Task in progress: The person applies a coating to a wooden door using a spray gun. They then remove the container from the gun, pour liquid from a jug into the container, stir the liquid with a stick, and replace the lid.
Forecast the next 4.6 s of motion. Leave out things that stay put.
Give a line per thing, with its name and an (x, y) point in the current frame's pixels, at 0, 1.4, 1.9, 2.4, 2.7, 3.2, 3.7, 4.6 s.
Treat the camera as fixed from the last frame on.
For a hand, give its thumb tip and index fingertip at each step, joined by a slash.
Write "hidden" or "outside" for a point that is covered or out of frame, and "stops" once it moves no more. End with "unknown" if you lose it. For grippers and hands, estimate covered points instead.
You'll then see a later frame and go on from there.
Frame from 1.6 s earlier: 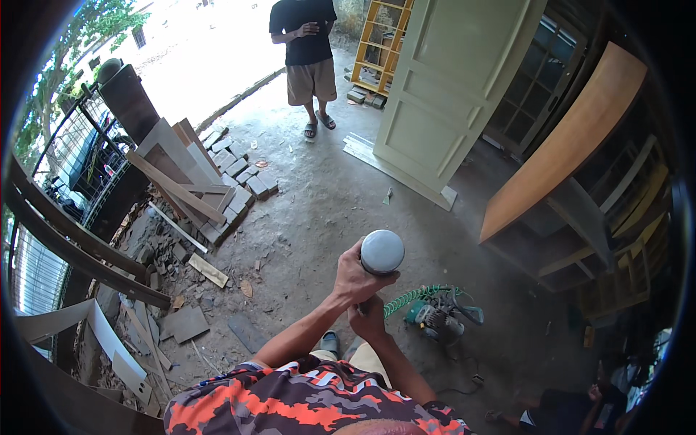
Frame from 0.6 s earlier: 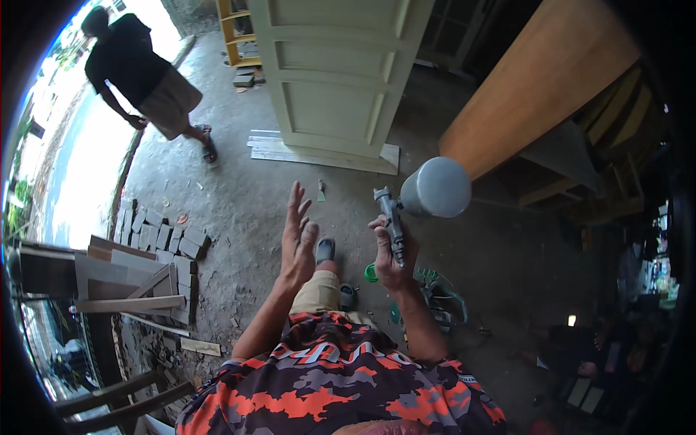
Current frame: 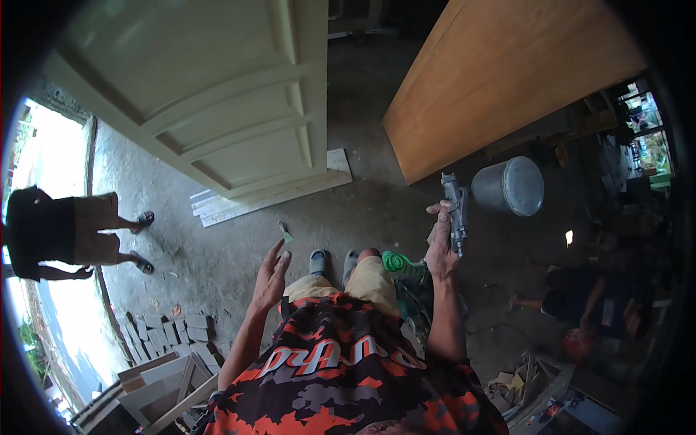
metal spray gun with paint cup: (481, 200) outside outside (539, 343) outside (166, 412) (114, 427) outside
green coiled air hose: (398, 262) outside (433, 94) (419, 423) outside (233, 397) (226, 424) outside
left hand: (286, 254)/(280, 240) outside/(353, 9) outside (433, 253)/(442, 259) (312, 388)/(315, 394) (244, 345)/(240, 357) (236, 382)/(232, 396) outside
right hand: (443, 213)/(440, 203) outside outside (507, 329)/(517, 334) outside (177, 398)/(179, 405) (130, 426)/(134, 429) outside

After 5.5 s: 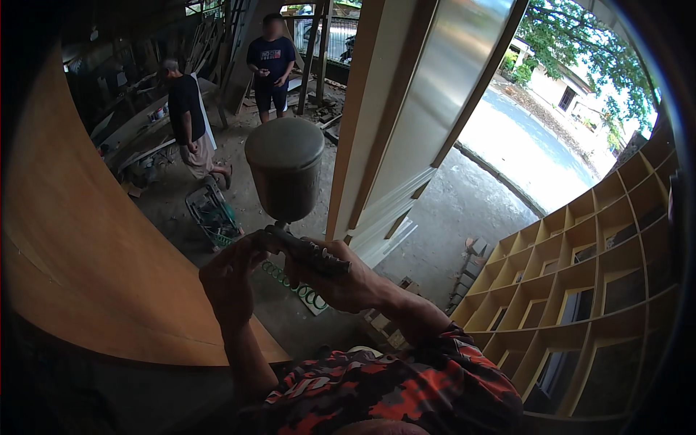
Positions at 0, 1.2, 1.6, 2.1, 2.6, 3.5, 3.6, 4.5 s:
metal spray gun with paint cup: (289, 215) (255, 243) (253, 248) (256, 254) (507, 93) hidden hidden (594, 51)
green coiled air hose: (299, 289) (286, 327) (272, 336) (260, 364) (307, 336) (336, 345) (351, 341) (451, 286)
left hand: (246, 243)/(254, 236) (216, 273)/(225, 265) (211, 281)/(223, 273) (204, 286)/(209, 266) (315, 309)/(308, 293) (286, 331)/(277, 325) (293, 337)/(284, 331) (331, 347)/(325, 343)
right hand: (296, 272)/(291, 268) (266, 305)/(261, 300) (261, 315)/(259, 309) (261, 328)/(260, 325) (462, 196)/(422, 192) unknown

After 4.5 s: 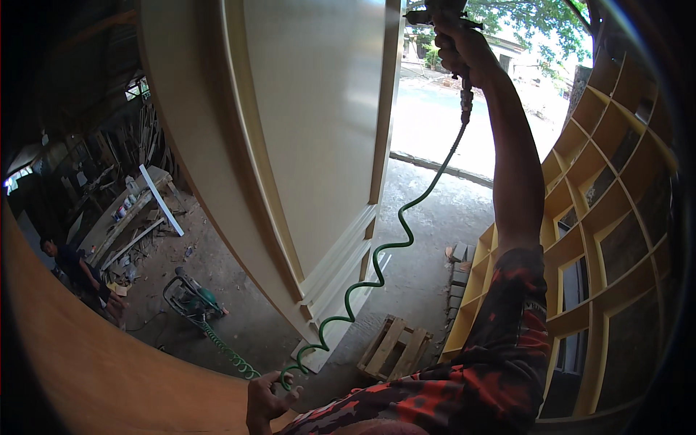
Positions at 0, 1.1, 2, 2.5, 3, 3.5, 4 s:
metal spray gun with paint cup: (444, 15) (453, 31) (436, 27) (399, 11) outside (347, 3) outside
green coiled air hose: (332, 324) (374, 260) (331, 310) (289, 358) (252, 393) (247, 393) (287, 343)
left hand: (293, 388)/(289, 385) (338, 367)/(327, 374) (304, 394)/(297, 397) (276, 415)/(269, 419) (260, 426)/(256, 426) (256, 421)/(253, 423) (274, 405)/(265, 410)
right hand: (436, 20)/(443, 35) (441, 34)/(445, 45) (430, 30)/(436, 46) (393, 22)/(404, 45) outside/(289, 38) outside/(264, 3) (392, 3)/(379, 12)

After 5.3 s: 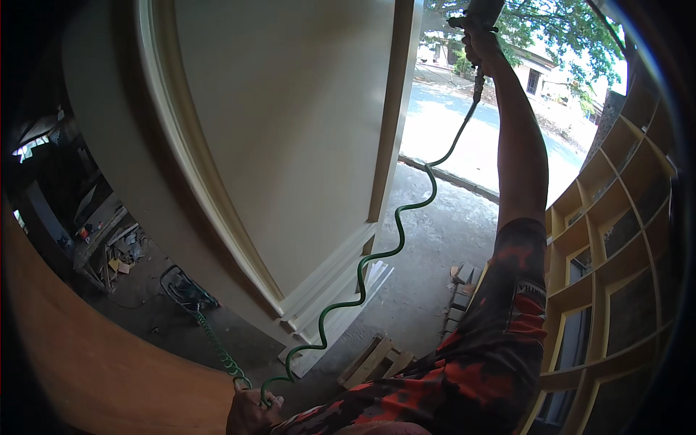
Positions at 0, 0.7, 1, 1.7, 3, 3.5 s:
metal spray gun with paint cup: (478, 22) (457, 5) outside hidden outside (467, 4)
green coiled air hose: (326, 315) (306, 332) (265, 366) (181, 413) (252, 389) (302, 328)
left hand: (280, 402)/(277, 404) (270, 404)/(263, 409) (252, 414)/(245, 418) (215, 429)/(210, 430) (223, 420)/(223, 423) (250, 412)/(242, 415)
right hand: (462, 21)/(467, 34) (453, 5)/(436, 6) outside unknown

